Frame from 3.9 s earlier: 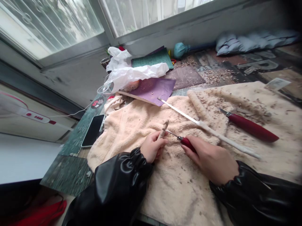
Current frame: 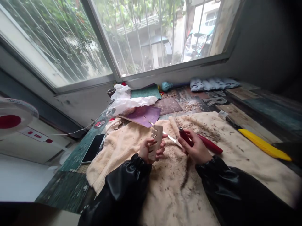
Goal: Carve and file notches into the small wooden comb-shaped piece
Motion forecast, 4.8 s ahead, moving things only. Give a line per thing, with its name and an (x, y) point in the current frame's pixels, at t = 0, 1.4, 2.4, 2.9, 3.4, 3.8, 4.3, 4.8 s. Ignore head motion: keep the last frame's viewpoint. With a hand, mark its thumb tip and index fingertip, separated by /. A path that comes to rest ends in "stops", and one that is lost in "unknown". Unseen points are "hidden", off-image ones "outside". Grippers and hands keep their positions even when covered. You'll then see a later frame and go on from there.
notched wooden comb-shaped piece: (155, 142) (169, 139) (155, 134) (152, 137) (146, 142) (143, 144) (157, 155) (157, 156)
red-handled curved-blade carving knife: (183, 134) (182, 140) (180, 141) (181, 146) (182, 145) (182, 147) (178, 155) (178, 157)
left hand: (154, 139)/(166, 136) (158, 145)/(158, 139) (151, 134)/(160, 135) (155, 138)/(153, 134) (147, 136)/(151, 141) (139, 136)/(148, 146) (152, 148)/(162, 160) (153, 148)/(162, 161)
right hand: (178, 139)/(179, 134) (181, 143)/(180, 144) (179, 144)/(177, 145) (177, 150)/(178, 146) (178, 148)/(179, 143) (176, 151)/(180, 146) (171, 163)/(171, 157) (171, 168)/(172, 160)

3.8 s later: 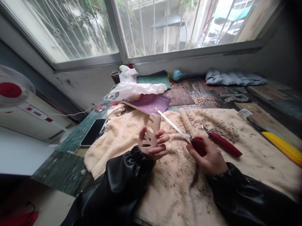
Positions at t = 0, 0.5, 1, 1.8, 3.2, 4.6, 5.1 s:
notched wooden comb-shaped piece: (151, 134) (168, 149) (168, 150) (162, 140) (179, 133) stops
red-handled curved-blade carving knife: (196, 143) (193, 152) (194, 154) (196, 148) (201, 141) stops
left hand: (147, 126)/(156, 137) (162, 141)/(172, 155) (164, 141)/(172, 157) (157, 130)/(168, 141) unknown
right hand: (188, 147)/(192, 142) (185, 161)/(183, 153) (185, 167)/(184, 156) (184, 156)/(189, 156) (187, 145)/(194, 144) stops

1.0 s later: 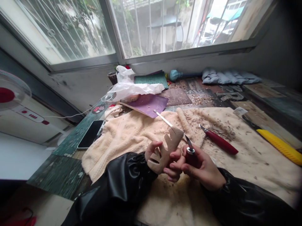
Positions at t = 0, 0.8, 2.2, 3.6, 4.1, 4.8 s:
notched wooden comb-shaped piece: (165, 150) (159, 140) (176, 133) (177, 132) (176, 134) (166, 136)
red-handled curved-blade carving knife: (191, 154) (193, 147) (198, 140) (200, 139) (200, 140) (197, 141)
left hand: (161, 141)/(170, 157) (154, 130)/(165, 141) unknown
right hand: (182, 166)/(181, 156) (181, 156)/(186, 155) (184, 144)/(192, 143) (185, 144)/(192, 143) (185, 146)/(192, 145) (190, 143)/(189, 147)

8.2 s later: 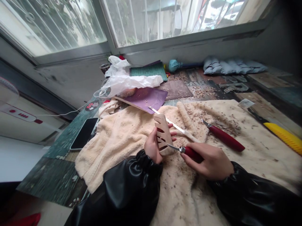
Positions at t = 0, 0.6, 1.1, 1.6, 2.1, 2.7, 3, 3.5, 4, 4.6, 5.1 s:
notched wooden comb-shaped piece: (163, 134) (164, 135) (166, 137) (166, 138) (166, 138) (167, 139) (167, 140) (167, 140) (168, 141) (165, 139) (163, 134)
red-handled curved-blade carving knife: (187, 151) (187, 151) (187, 150) (187, 151) (187, 152) (187, 149) (187, 152) (188, 150) (188, 151) (191, 145) (191, 147)
left hand: (156, 127)/(172, 126) (161, 128)/(171, 127) (166, 129)/(172, 131) (165, 129)/(172, 132) (166, 129)/(173, 134) (169, 130)/(173, 138) (169, 130)/(173, 137) (170, 130)/(172, 138) (166, 131)/(172, 136) (163, 130)/(171, 133) (166, 128)/(168, 127)
right hand: (184, 156)/(187, 153) (183, 154)/(187, 152) (184, 152)/(188, 150) (183, 155)/(188, 153) (184, 155)/(189, 155) (184, 152)/(189, 149) (184, 156)/(189, 155) (184, 152)/(188, 149) (184, 155)/(189, 153) (187, 149)/(190, 146) (187, 152)/(188, 146)

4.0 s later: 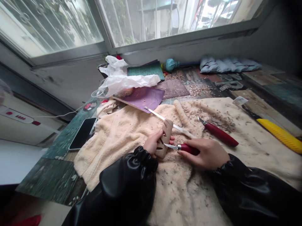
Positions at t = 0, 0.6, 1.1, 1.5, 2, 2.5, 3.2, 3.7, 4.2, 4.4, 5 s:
notched wooden comb-shaped piece: (165, 139) (163, 137) (160, 132) (162, 136) (161, 137) (161, 137) (152, 134) (152, 136) stops
red-handled curved-blade carving knife: (184, 148) (187, 142) (187, 144) (182, 147) (181, 146) (182, 147) (177, 142) (175, 143) (174, 142) (174, 143) (176, 144)
left hand: (163, 129)/(169, 133) (160, 128)/(168, 131) (162, 126)/(164, 125) (165, 129)/(162, 117) (164, 129)/(162, 118) (163, 130)/(161, 118) (155, 124)/(151, 118) stops
right hand: (181, 152)/(186, 150) (183, 145)/(186, 143) (183, 149)/(184, 143) (180, 151)/(180, 146) (179, 149)/(178, 144) (178, 150)/(178, 148) (178, 146)/(174, 139) (174, 147)/(172, 141) (172, 145)/(172, 142) (172, 147)/(174, 147) (174, 147)/(178, 149)

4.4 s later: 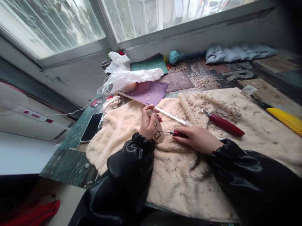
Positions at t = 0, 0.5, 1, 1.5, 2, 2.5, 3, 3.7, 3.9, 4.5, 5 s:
red-handled curved-blade carving knife: (177, 134) (180, 135) (180, 136) (180, 137) (195, 119) (192, 124) (189, 129) (184, 135) stops
long thin saw blade with white-wrapped handle: (186, 123) (186, 123) (186, 123) (186, 123) (188, 116) (194, 117) stops
left hand: (156, 113)/(155, 108) (157, 114)/(155, 108) (158, 116)/(157, 109) (158, 118)/(158, 111) (148, 116)/(143, 107) (155, 120)/(150, 110) (160, 121)/(158, 112) (157, 118)/(155, 110) stops
right hand: (175, 138)/(178, 138) (177, 138)/(181, 139) (177, 140)/(182, 142) (178, 141)/(186, 144) (189, 122)/(192, 123) (189, 127)/(186, 125) unknown

